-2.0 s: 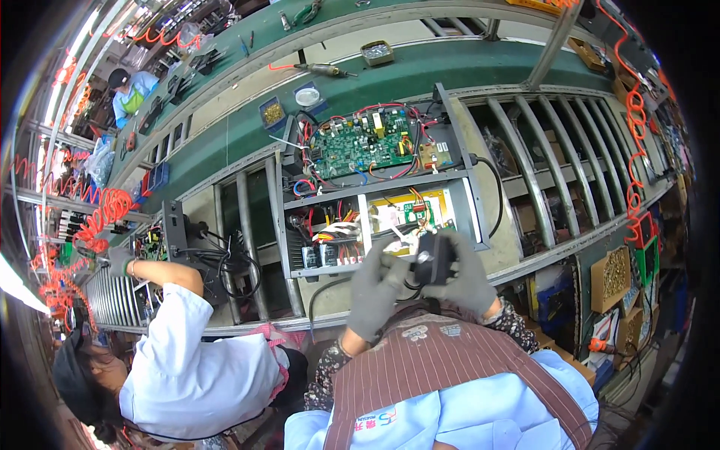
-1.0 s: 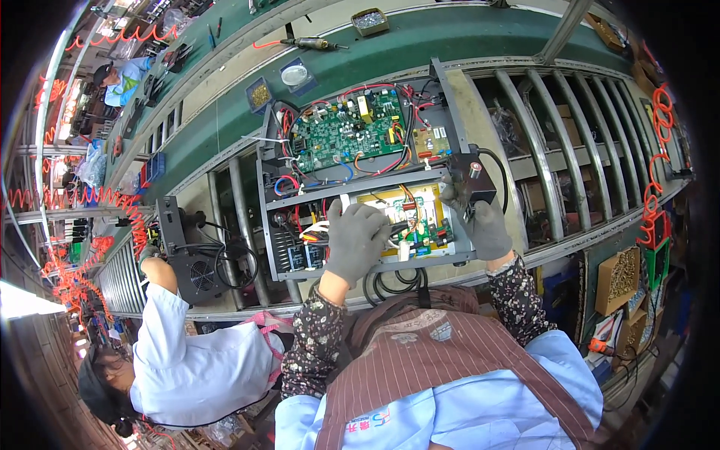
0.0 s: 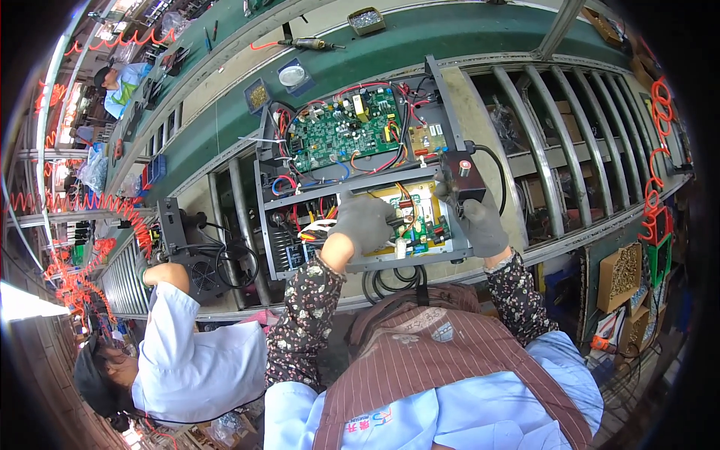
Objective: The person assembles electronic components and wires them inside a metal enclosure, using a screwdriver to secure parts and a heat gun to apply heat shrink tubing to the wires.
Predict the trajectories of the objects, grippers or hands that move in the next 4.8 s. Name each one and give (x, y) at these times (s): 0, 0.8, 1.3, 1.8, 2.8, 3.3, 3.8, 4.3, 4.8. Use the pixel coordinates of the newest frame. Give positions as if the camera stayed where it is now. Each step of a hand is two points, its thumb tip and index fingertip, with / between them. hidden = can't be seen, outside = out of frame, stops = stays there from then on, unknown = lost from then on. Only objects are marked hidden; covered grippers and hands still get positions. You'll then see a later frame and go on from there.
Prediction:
black box-shaped component: (464, 179) (459, 177) (450, 179) (440, 181) (411, 165) (406, 168) (415, 162) (412, 162) (389, 204)
bundle of black and white wires: (395, 223) (383, 229) (389, 232) (388, 237) (396, 226) (396, 226) (386, 232) (387, 236) (384, 242)
left hand: (389, 230)/(387, 226) (371, 246)/(372, 229) (388, 243)/(378, 235) (389, 246)/(377, 241) (373, 196)/(360, 191) (371, 203)/(365, 201) (371, 237)/(370, 233) (381, 244)/(373, 236) (390, 255)/(375, 247)

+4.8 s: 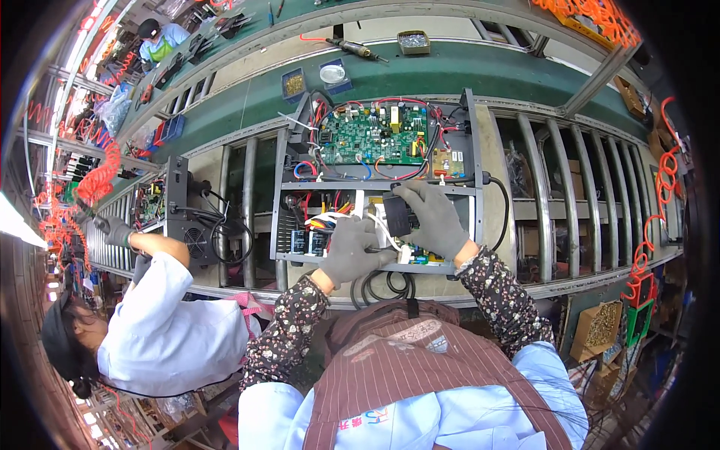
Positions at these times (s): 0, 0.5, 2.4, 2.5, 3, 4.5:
bundle of black and white wires: (385, 249) (371, 254) (386, 245) stops
left hand: (387, 263)/(374, 252) (383, 261)/(372, 251) (371, 219)/(365, 213) (371, 224)/(363, 217) (386, 230)/(375, 222) (391, 220)/(386, 220)
right hand: (403, 235)/(398, 191) (407, 232)/(402, 191) (424, 227)/(406, 194) (424, 227)/(406, 195) (419, 231)/(396, 201) (423, 237)/(404, 203)

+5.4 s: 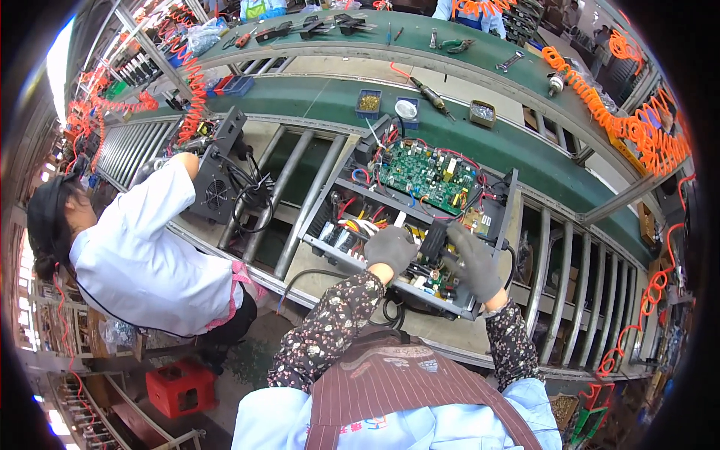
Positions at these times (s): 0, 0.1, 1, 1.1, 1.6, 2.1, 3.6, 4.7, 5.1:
black box-shaped component: (435, 240) (440, 232) (420, 234) (420, 239) (419, 245) (423, 250) (417, 242) (429, 239) (428, 241)
left hand: (414, 248)/(408, 245) (414, 246)/(408, 244) (400, 229)/(394, 229) (401, 231)/(395, 232) (401, 240)/(400, 236) (406, 247)/(406, 244) (399, 248)/(399, 236) (409, 240)/(409, 233) (409, 242)/(409, 234)
right hand: (448, 260)/(451, 229) (452, 255)/(459, 221) (434, 240)/(425, 230) (434, 243)/(429, 226) (433, 252)/(433, 232) (437, 253)/(437, 236) (425, 258)/(429, 236) (441, 251)/(443, 228) (441, 251)/(442, 229)

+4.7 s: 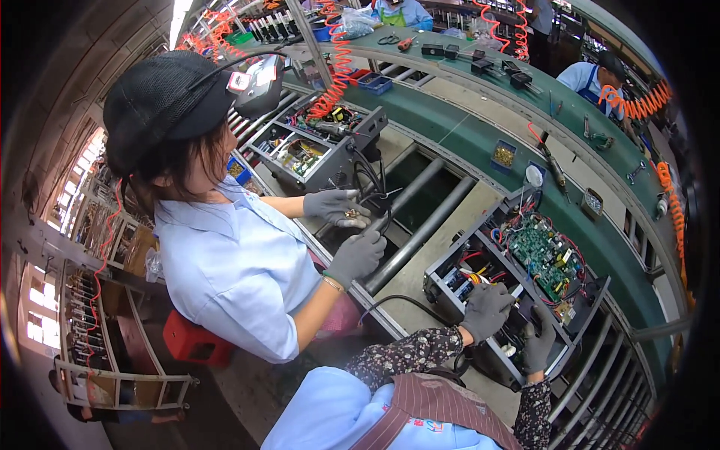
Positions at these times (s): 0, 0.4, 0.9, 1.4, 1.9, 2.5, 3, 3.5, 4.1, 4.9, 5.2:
left hand: (507, 307)/(509, 301) (506, 308)/(509, 302) (489, 319)/(496, 304) (499, 323)/(507, 301) (502, 321)/(510, 301) (497, 323)/(504, 305) (495, 320)/(501, 302) (493, 325)/(506, 323) (522, 331)/(521, 306) (522, 333)/(509, 312) (530, 333)/(519, 326)

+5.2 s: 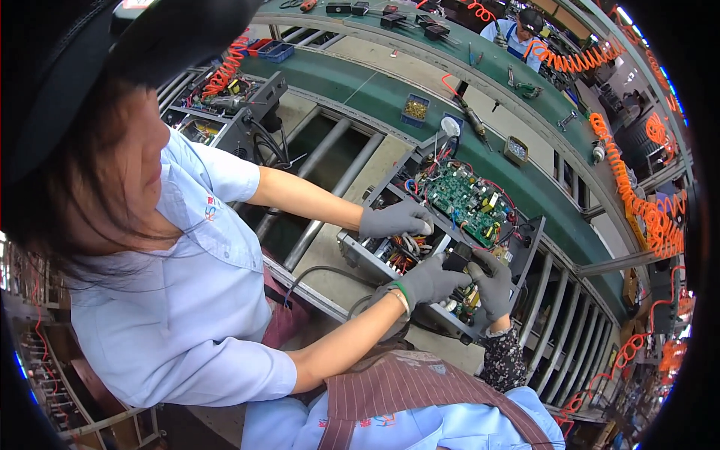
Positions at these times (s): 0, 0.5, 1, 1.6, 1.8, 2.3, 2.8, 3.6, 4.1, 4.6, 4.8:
black box-shaped component: (458, 258) (464, 271) (458, 267) (457, 258) (460, 259) (476, 264) (467, 267) (448, 265) (459, 270) (466, 268) (467, 270)
left hand: (469, 283)/(455, 277) (428, 293)/(430, 283) (437, 255)/(436, 251) (441, 256)/(442, 252) (442, 258)/(442, 252) (439, 271)/(437, 264) (425, 260)/(419, 262) (426, 253)/(420, 249) (444, 275)/(447, 272) (445, 285)/(445, 272) (445, 287)/(449, 270)
right hand: (471, 268)/(474, 253) (476, 271)/(472, 262) (472, 267)/(463, 261) (471, 258)/(463, 258) (472, 259)/(464, 260) (486, 267)/(478, 268) (481, 271)/(468, 271) (464, 269)/(452, 265) (475, 269)/(466, 263) stops

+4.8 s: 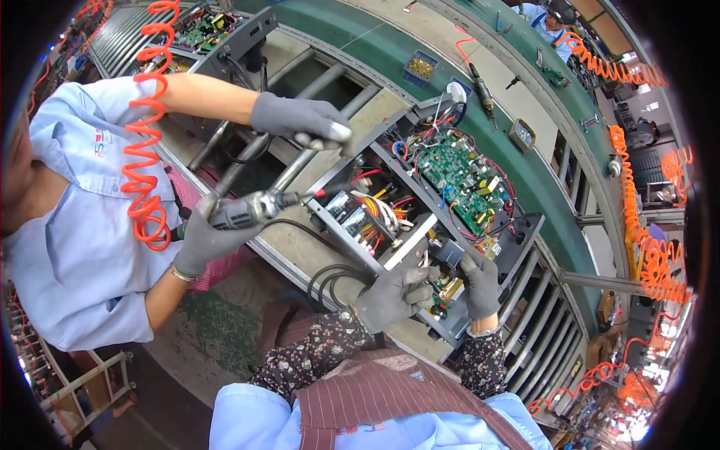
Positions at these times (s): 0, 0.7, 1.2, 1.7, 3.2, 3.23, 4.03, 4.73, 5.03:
black box-shaped component: (450, 255) (451, 255) (451, 255) (452, 253) (438, 249) (438, 249) (424, 241) (432, 251) (434, 254)
bundle of black and white wires: hidden hidden hidden hidden hidden hidden (421, 276) (405, 288) (410, 290)
left hand: (423, 273)/(430, 254) (426, 274)/(440, 263) (426, 275)/(437, 253) (428, 276)/(436, 252) (421, 277)/(429, 248) (420, 277)/(429, 248) (396, 272)/(412, 260) (389, 286)/(403, 275) (389, 289)/(412, 276)
right hand: (463, 257)/(454, 245) (467, 256)/(458, 244) (465, 256)/(459, 243) (467, 252)/(457, 242) (454, 254)/(452, 237) (453, 253)/(451, 237) (438, 251)/(440, 237) (430, 274)/(441, 248) (429, 270)/(439, 246)

